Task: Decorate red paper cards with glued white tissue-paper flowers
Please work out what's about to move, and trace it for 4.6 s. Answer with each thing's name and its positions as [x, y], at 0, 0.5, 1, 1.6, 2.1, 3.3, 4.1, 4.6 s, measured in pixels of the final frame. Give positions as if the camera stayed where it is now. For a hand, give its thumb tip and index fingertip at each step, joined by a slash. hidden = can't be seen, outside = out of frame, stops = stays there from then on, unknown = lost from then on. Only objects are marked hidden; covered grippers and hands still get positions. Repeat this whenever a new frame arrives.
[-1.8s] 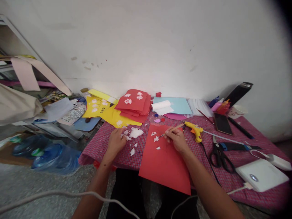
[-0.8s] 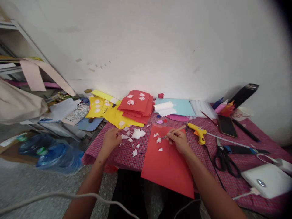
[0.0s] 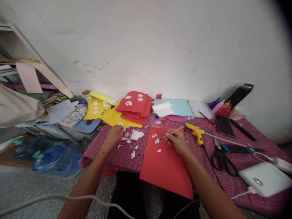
small white tissue petal: [124, 130] [155, 139] [158, 141] [157, 141] [157, 142] [157, 140] stops
left hand: [123, 129]/[123, 132] [153, 140]/[153, 142] [156, 141]/[156, 144] [158, 142]/[157, 139] [157, 141]/[156, 138] [159, 142]/[159, 143] stops
right hand: [166, 133]/[168, 137] [168, 132]/[168, 134] [165, 134]/[164, 137] [165, 134]/[165, 136] [165, 133]/[165, 134] [164, 134]/[164, 135] [162, 136]/[163, 139] [162, 138]/[162, 139]

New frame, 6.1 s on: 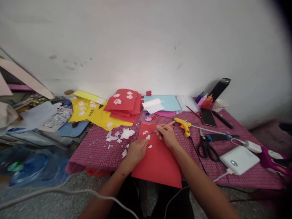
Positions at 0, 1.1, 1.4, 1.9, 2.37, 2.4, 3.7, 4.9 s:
slim wooden-handled craft tool: [163, 127] [162, 128] [166, 128] [159, 137] stops
white tissue paper piece: [124, 135] [125, 133] [127, 132] [148, 138] stops
left hand: [149, 144]/[151, 142] [124, 134]/[125, 134] [127, 133]/[127, 133] [146, 138]/[146, 138] [148, 139]/[148, 142] stops
right hand: [157, 126]/[159, 131] [157, 127]/[157, 132] [158, 125]/[155, 127] [150, 138]/[151, 135] stops

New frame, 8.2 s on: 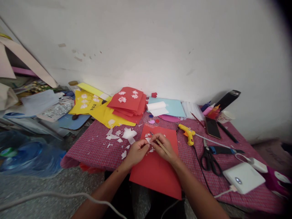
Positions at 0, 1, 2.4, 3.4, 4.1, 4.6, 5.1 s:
right hand: [152, 143]/[153, 142] [152, 143]/[152, 143] [154, 141]/[157, 140] [155, 139]/[158, 139] [153, 143]/[155, 143] stops

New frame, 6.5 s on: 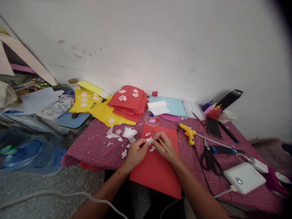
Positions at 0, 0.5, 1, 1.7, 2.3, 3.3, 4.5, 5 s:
slim wooden-handled craft tool: [162, 142] [164, 140] [164, 140] [164, 140] [162, 143] [163, 141] [166, 138] [164, 139]
thin torn white tissue scrap: hidden hidden hidden hidden hidden [153, 141] [150, 155] [150, 155]
left hand: [148, 143]/[149, 146] [147, 141]/[148, 145] [147, 141]/[148, 145] [151, 145]/[152, 147] [148, 143]/[149, 145] [144, 138]/[145, 140] stops
right hand: [154, 141]/[156, 140] [156, 139]/[159, 137] [157, 138]/[160, 137] [155, 139]/[159, 137] [154, 142]/[156, 141] [156, 140]/[158, 139] [159, 135]/[157, 134] [155, 140]/[153, 139]

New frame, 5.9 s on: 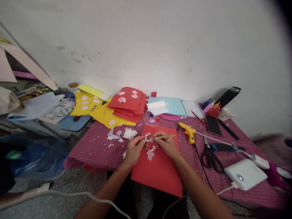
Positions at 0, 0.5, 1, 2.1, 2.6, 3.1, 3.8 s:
slim wooden-handled craft tool: [162, 137] [161, 135] [160, 134] [161, 136] [165, 135] [172, 130] [170, 132]
left hand: [145, 140]/[146, 137] [148, 143]/[150, 140] [149, 144]/[151, 141] [150, 147]/[149, 142] [147, 141]/[147, 141] [145, 147]/[148, 143] [148, 151]/[146, 154]
right hand: [155, 138]/[154, 138] [154, 137]/[153, 142] [154, 139]/[154, 140] [155, 142]/[154, 141] [159, 134]/[159, 139] [167, 129]/[167, 132] [165, 130]/[165, 133]

